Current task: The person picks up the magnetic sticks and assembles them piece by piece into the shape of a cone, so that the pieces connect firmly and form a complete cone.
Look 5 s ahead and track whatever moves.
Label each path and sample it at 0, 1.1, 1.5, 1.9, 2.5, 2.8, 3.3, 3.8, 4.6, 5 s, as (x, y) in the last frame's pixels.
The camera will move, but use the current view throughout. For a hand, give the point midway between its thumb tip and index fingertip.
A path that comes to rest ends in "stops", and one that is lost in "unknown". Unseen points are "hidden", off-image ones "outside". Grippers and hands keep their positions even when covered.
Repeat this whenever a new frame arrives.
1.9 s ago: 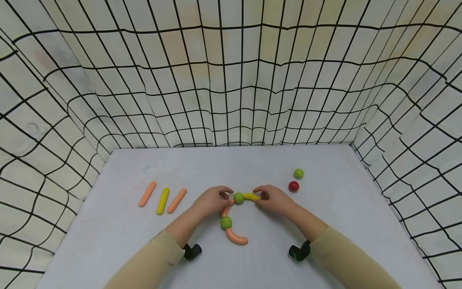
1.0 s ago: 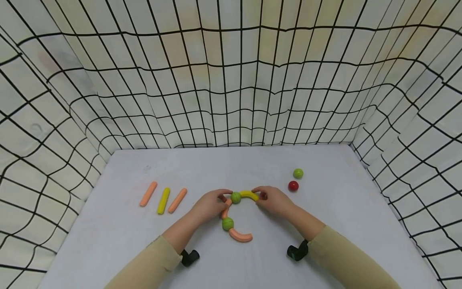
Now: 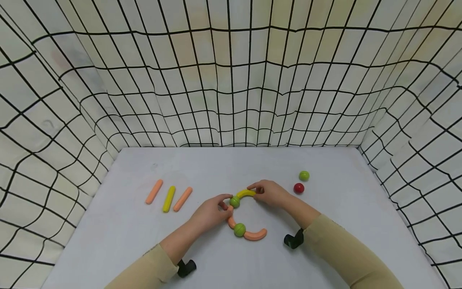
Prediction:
green magnetic ball: (304, 176) (304, 176) (304, 176) (303, 175) (304, 175) (305, 173) (296, 171) (278, 184) (262, 200) (260, 198)
left hand: (224, 203) (231, 190) (234, 192) stops
right hand: (242, 193) (295, 172) (298, 174) (295, 174) (295, 174) (295, 172) (287, 171) (268, 183) (252, 199) (250, 198)

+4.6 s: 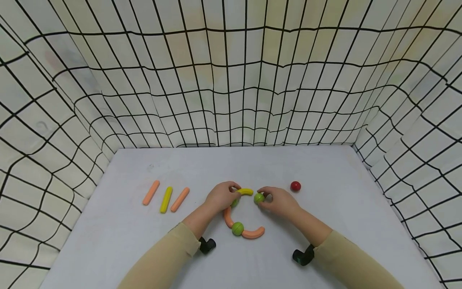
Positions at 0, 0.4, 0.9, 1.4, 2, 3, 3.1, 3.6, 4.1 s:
left hand: (232, 192) (232, 192) (232, 192) (232, 192) (232, 192) (230, 195) (230, 196) (226, 199) (226, 202)
right hand: (249, 198) (247, 197) (248, 196) (254, 202) (252, 223) (250, 227) (251, 225) (252, 216) (253, 209)

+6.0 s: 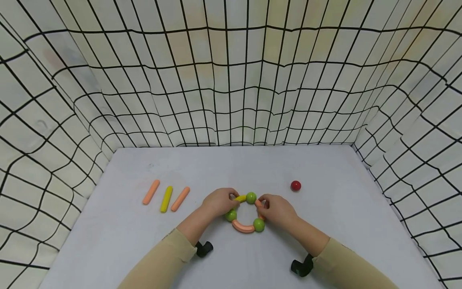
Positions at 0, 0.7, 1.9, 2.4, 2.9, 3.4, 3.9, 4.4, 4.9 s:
green magnetic ball: (250, 197) (251, 197) (241, 191) stops
straight orange magnetic stick: (180, 199) (180, 199) (180, 199) (180, 199) (180, 199) (180, 199) (184, 194) (186, 193) (194, 191)
left hand: (230, 200) (230, 202) (224, 203) (218, 197) (191, 187) (176, 187) (180, 190) (181, 188) (188, 186)
right hand: (248, 205) (250, 216) (252, 204) stops

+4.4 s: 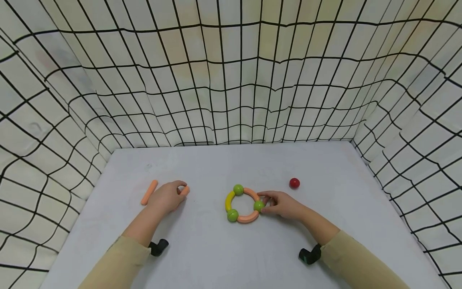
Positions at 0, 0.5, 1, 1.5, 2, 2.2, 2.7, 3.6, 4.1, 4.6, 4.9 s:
straight orange magnetic stick: (184, 193) (192, 190) (201, 188) (219, 184) (233, 180) (236, 179) (239, 179) stops
left hand: (178, 188) (186, 186) (197, 183) (214, 179) (227, 176) (229, 175) (233, 178) (226, 183) (223, 203) (226, 215) (225, 213)

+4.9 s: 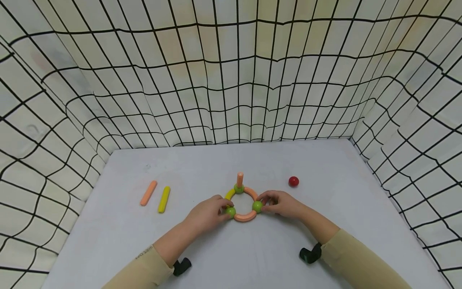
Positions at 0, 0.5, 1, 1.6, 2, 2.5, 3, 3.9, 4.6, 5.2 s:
straight yellow magnetic stick: (164, 199) (164, 199) (164, 199) (164, 199) (167, 198) (167, 195) (177, 193) (216, 195) (231, 201) (232, 201)
left hand: (224, 213) (214, 204) (177, 192) (155, 193) (158, 193) (159, 192) (171, 188) (211, 190) (224, 198) (224, 197)

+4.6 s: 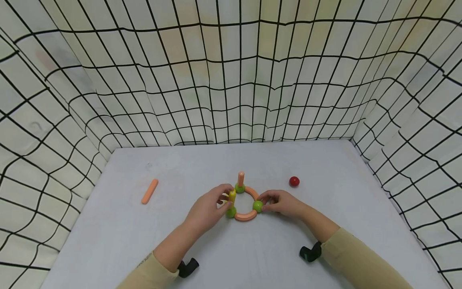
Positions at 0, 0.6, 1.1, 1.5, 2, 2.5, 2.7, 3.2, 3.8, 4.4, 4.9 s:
straight yellow magnetic stick: (232, 200) (233, 200) (233, 201) (233, 201) (232, 200) (227, 193) (225, 191) (223, 185) stops
left hand: (225, 197) (225, 196) (218, 204) (218, 210) (219, 210) (215, 201) (213, 198) (211, 192) (210, 197) (208, 199) (175, 185)
right hand: (251, 204) (250, 204) (250, 204) (250, 204) (250, 204) (245, 211) (241, 212) (233, 214) (242, 203) stops

